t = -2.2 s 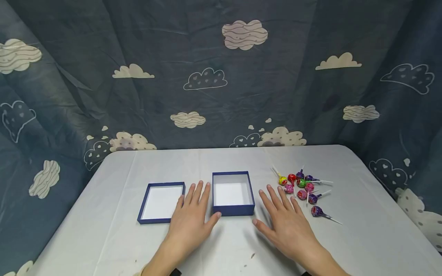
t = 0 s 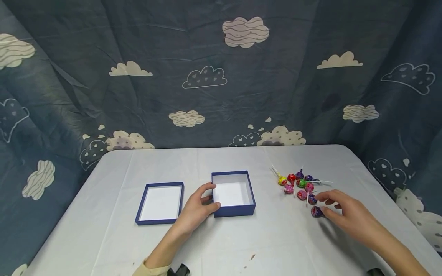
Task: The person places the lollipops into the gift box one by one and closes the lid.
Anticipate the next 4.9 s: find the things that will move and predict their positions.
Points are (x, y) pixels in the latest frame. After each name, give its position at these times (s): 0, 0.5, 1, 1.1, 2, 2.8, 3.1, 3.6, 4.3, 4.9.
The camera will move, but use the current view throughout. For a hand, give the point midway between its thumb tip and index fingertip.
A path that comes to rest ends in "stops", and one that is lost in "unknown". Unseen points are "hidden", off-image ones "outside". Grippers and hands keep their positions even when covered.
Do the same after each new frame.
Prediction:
purple lollipop: (316, 212) (316, 212) (317, 211) (317, 212) (313, 208) (293, 201) (286, 198) (275, 191) (256, 183) (238, 179)
right hand: (322, 204) (323, 209) (320, 212) (319, 212) (315, 208) (296, 200) (289, 198) (279, 191) (260, 183) (243, 178)

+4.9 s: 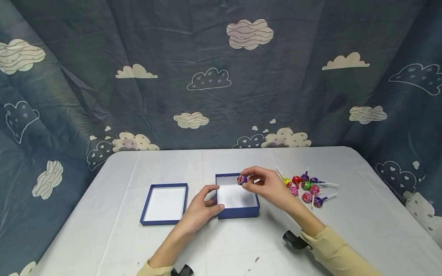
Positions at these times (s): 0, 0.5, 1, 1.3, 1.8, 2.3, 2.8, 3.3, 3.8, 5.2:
purple lollipop: (242, 180) (230, 180) (225, 184) (224, 185) (222, 188) stops
right hand: (247, 180) (235, 180) (230, 184) (230, 185) (227, 188) (227, 190) (231, 185) (234, 183) (249, 187) (299, 187)

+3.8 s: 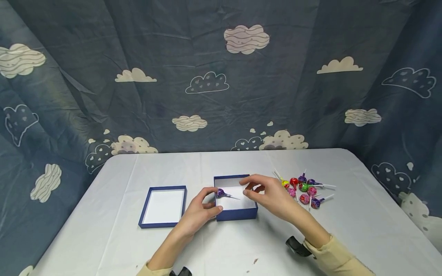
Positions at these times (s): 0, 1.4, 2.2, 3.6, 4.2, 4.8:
pink lollipop: (292, 192) (292, 192) (290, 192) (292, 185) (285, 180) (274, 178)
right hand: (247, 188) (296, 188) (293, 193) (295, 184) (286, 179) (278, 179)

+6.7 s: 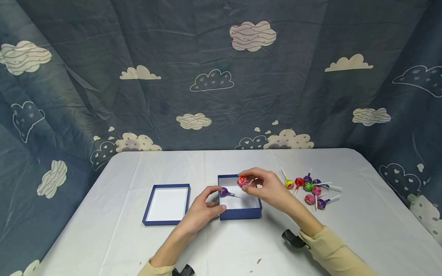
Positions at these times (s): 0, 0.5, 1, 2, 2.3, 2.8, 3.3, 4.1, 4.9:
pink lollipop: (243, 182) (232, 186) (226, 191) (225, 198) (225, 199) stops
right hand: (246, 181) (235, 187) (232, 192) (229, 198) (230, 197) (232, 194) (240, 187) (265, 185) (288, 178)

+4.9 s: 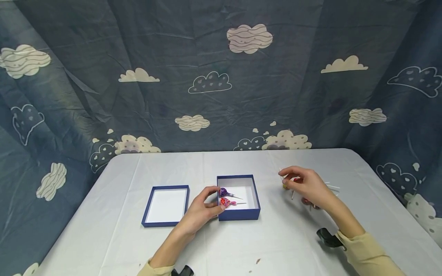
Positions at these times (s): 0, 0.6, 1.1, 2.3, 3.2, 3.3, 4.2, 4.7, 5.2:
yellow lollipop: (286, 186) (286, 186) (287, 184) (283, 177) (284, 172) (282, 173) (269, 176) (258, 176) (243, 180)
right hand: (286, 178) (293, 179) (292, 183) (287, 178) (287, 172) (286, 173) (272, 176) (262, 176) (247, 179)

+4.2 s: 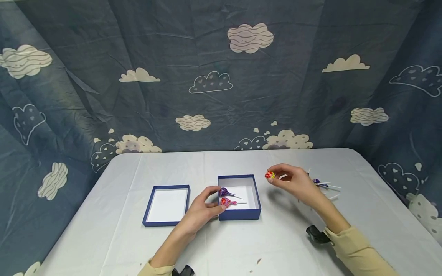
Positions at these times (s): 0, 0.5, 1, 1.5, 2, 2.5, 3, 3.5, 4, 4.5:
yellow lollipop: (270, 176) (259, 176) (243, 180) (233, 189) (228, 198) (227, 202) (226, 204) stops
right hand: (273, 176) (263, 176) (247, 179) (237, 189) (233, 198) (232, 203) (234, 205) (233, 205) (232, 207) (231, 203)

